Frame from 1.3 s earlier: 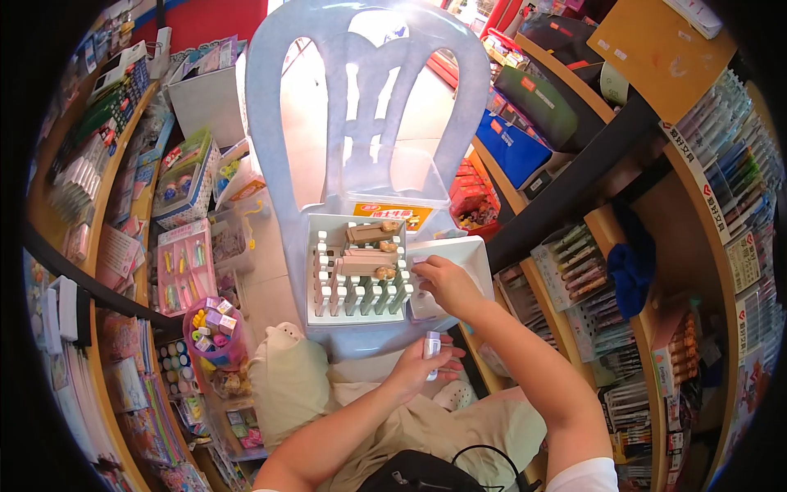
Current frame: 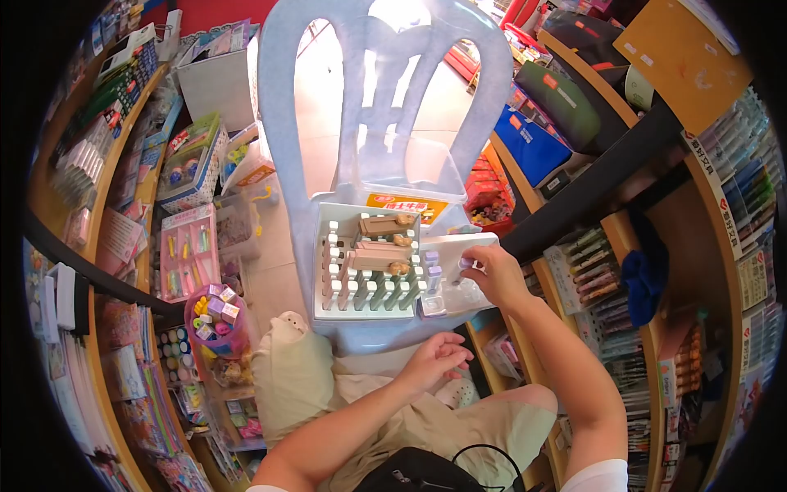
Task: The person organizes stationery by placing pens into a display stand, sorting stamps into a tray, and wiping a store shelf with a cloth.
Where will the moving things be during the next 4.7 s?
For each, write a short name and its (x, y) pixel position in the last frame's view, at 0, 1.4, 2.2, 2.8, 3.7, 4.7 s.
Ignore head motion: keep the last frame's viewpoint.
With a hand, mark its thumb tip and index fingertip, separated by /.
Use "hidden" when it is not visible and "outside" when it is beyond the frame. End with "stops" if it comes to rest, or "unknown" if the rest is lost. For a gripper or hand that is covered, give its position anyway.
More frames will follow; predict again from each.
brown capybara stationery box: (380, 262) (367, 258) (485, 287) (472, 292) hidden (474, 292)
brown capybara stationery box: (385, 244) (385, 244) (385, 244) (385, 244) (382, 246) (482, 286)
small purple stationery box: (469, 262) hidden (432, 257) stops
left hand: (463, 353)/(463, 342) (464, 354)/(464, 348) (466, 357)/(467, 350) (466, 355)/(467, 349) (463, 354)/(464, 346) (456, 340)/(450, 316)
right hand: (466, 274)/(467, 260) (367, 271)/(362, 246) (483, 285)/(486, 277) (470, 285)/(471, 281) (394, 260)/(402, 239) (513, 280)/(502, 274)

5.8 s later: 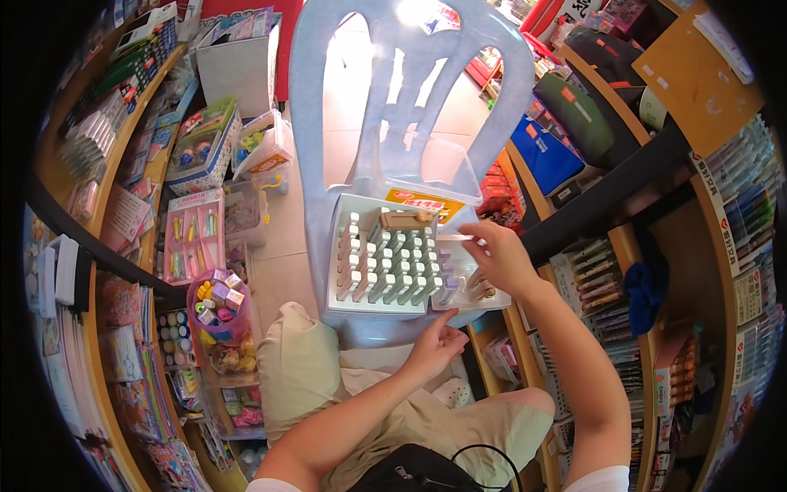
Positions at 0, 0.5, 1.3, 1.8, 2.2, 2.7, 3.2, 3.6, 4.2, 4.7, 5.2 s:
blue cloth: (646, 283) (646, 283) (646, 283) (646, 283) (646, 283) (642, 285) (638, 236) (658, 250) (674, 272) (680, 275) (680, 275)
brown capybara stationery box: (406, 220) (416, 224) (499, 292) stops
left hand: (465, 338)/(456, 311) (462, 337)/(456, 314) (463, 337)/(457, 314) (463, 336)/(455, 312) (461, 339)/(456, 317) (460, 355)/(460, 338) (459, 360)/(455, 347) (464, 361)/(462, 349) (462, 369)/(459, 360) stops
right hand: (466, 243)/(462, 229) (432, 235)/(434, 219) (514, 297)/(508, 293) (507, 297)/(501, 294) (525, 297)/(525, 276) (648, 263)/(663, 256) (637, 225)/(644, 224) (647, 251)/(652, 253) (654, 265)/(657, 267) (661, 279)/(662, 267) (664, 279)/(665, 268)

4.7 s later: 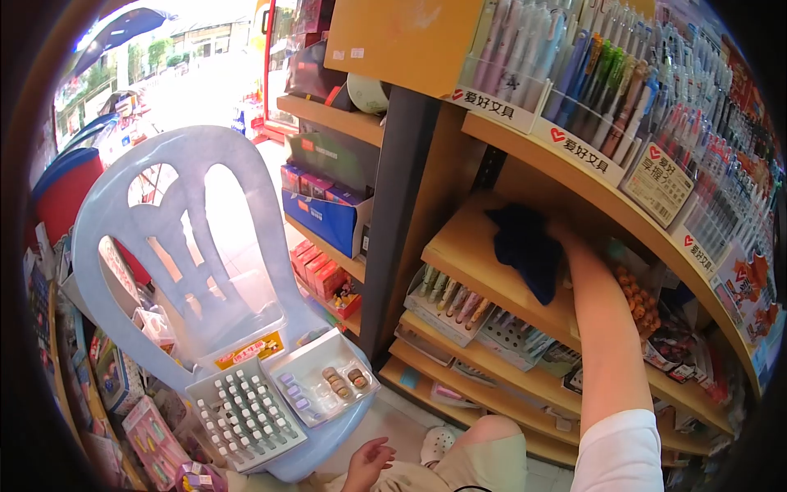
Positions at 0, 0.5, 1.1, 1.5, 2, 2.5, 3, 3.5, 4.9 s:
blue cloth: (526, 248) (526, 248) (526, 248) (526, 248) (523, 250) (555, 264) (488, 476) (435, 486) (473, 475)
small red and black lead case: hidden hidden (489, 216) (464, 254) stops
left hand: (386, 451)/(385, 440) (389, 450)/(389, 440) (390, 451)/(391, 442) (391, 450)/(392, 441) (392, 449)/(393, 441) (393, 449)/(393, 441) (416, 491)/(414, 462) (370, 463)/(374, 458) (407, 476)/(408, 451)
right hand: (548, 218)/(541, 205) (550, 218)/(546, 205) (490, 209)/(493, 204) (461, 249)/(462, 241) (514, 242)/(521, 230) (609, 226)/(604, 217) (521, 405)/(503, 404) (470, 436)/(454, 442) (452, 481)/(450, 467)

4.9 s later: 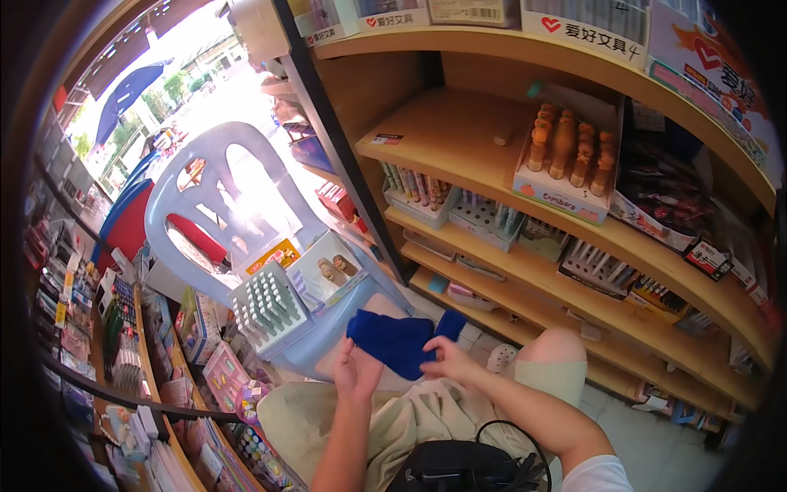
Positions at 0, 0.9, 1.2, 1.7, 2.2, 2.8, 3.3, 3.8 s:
blue cloth: (396, 341) (399, 324) (418, 321) (414, 316) (417, 338) (431, 337) (423, 343) (429, 360)
left hand: (353, 340)/(357, 317) (311, 310)/(318, 294) (328, 313)/(331, 309) (321, 300)/(322, 294) (360, 355)/(357, 344) (358, 324)/(360, 318) (419, 331)/(434, 328) (422, 349)/(432, 333)
right hand: (421, 367)/(422, 353) (433, 290)/(431, 291) (457, 291)/(453, 293) (477, 289)/(456, 290) (473, 321)/(475, 307) (477, 286)/(464, 294) (427, 319)/(411, 319) (413, 345)/(398, 344)

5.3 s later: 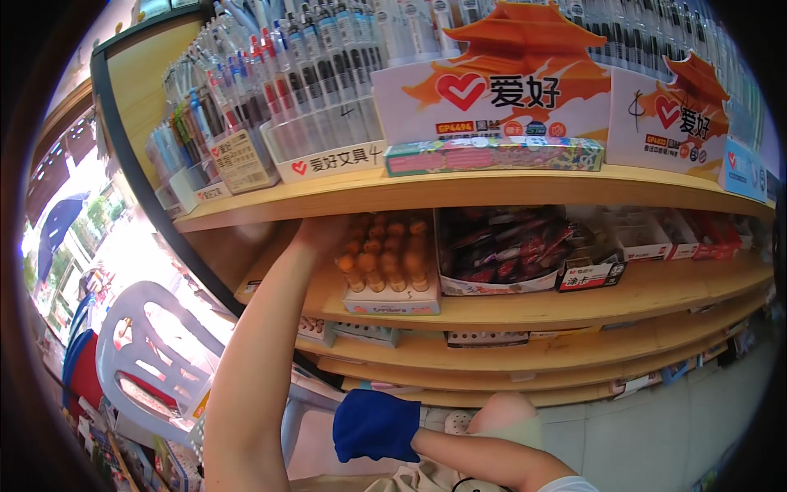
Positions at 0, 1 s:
blue cloth: (375, 426) (376, 442)
left hand: (360, 198)/(363, 192) (317, 405)/(322, 405)

